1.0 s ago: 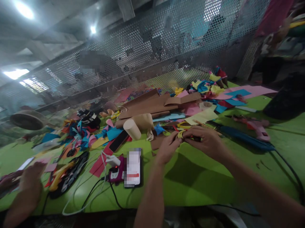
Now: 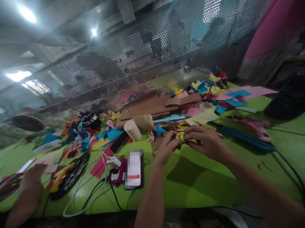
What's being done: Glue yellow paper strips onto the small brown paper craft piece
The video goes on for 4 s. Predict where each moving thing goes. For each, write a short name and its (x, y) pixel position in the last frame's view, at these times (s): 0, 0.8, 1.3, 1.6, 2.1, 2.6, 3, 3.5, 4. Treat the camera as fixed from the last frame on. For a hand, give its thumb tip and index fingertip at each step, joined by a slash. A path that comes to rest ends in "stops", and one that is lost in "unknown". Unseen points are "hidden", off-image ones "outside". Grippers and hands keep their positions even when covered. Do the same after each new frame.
left hand: (181, 140)/(179, 139) (181, 140)/(181, 139) (182, 138)/(180, 139) (181, 139)/(180, 139) (183, 142)/(181, 138) (178, 137)/(180, 136) (178, 138)/(180, 136) (181, 137)/(184, 135) (183, 140)/(183, 135)
right hand: (187, 140)/(184, 143) (186, 140)/(181, 144) (184, 141)/(181, 140) (185, 137)/(185, 138) (184, 137)/(184, 139) (186, 135)/(186, 137) (185, 138)/(184, 140) (185, 137)/(186, 140) (185, 138)/(186, 139)

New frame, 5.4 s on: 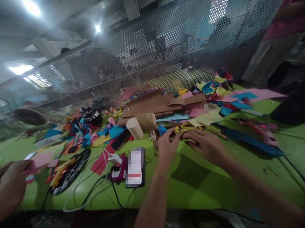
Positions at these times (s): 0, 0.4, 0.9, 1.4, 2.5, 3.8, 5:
small brown paper craft piece with yellow strips: (177, 132) (177, 133) (177, 134) (178, 135) (181, 136) (189, 136) (181, 136)
left hand: (179, 134)/(179, 129) (179, 134)/(179, 129) (178, 134)/(180, 131) (180, 135)/(183, 131) (178, 137)/(183, 131) (186, 139)/(190, 132) (179, 136)/(183, 130)
right hand: (188, 140)/(181, 139) (188, 138)/(182, 134) (188, 139)/(180, 136) (189, 141)/(182, 139) (189, 141)/(183, 140) (190, 138)/(189, 138) (190, 140)/(183, 139)

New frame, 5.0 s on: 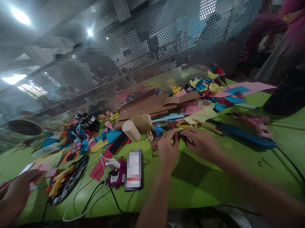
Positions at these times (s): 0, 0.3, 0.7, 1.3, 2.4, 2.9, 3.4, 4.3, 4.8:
pink hot glue gun: (258, 125) (258, 125) (258, 125) (258, 125) (258, 125) (255, 123) (240, 127) (200, 138) (200, 138)
right hand: (186, 138)/(179, 138) (187, 140)/(180, 140) (185, 140)/(180, 141) (185, 140)/(179, 140) (233, 128)/(230, 125) (254, 127)/(263, 129) unknown

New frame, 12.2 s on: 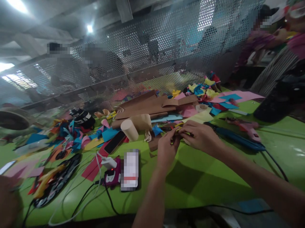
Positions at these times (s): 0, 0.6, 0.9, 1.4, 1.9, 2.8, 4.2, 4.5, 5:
left hand: (178, 136)/(180, 128) (178, 137)/(181, 129) (179, 136)/(181, 132) (175, 135)/(177, 130) (173, 136)/(176, 133) (174, 137)/(176, 133) (177, 137)/(180, 130) (179, 136)/(182, 133) (182, 135)/(181, 127)

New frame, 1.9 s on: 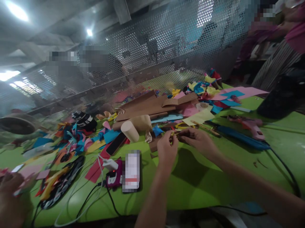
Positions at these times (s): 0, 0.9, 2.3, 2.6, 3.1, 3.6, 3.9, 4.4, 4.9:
small brown paper craft piece with yellow strips: (173, 136) (174, 136) (177, 131) (179, 133) (179, 133) (179, 134) (180, 134) stops
left hand: (173, 136)/(176, 133) (174, 137)/(176, 133) (178, 137)/(181, 130) (180, 136)/(182, 133) (182, 135)/(182, 127) (183, 143)/(182, 132) (185, 143)/(185, 131) (187, 142)/(186, 131) (188, 143)/(187, 131)
right hand: (179, 138)/(178, 136) (177, 136)/(178, 135) (184, 135)/(178, 137) (184, 134)/(181, 136) (183, 132)/(182, 135) (183, 133)/(183, 134) (185, 134)/(185, 136) (187, 138)/(188, 138) (186, 138)/(190, 139)

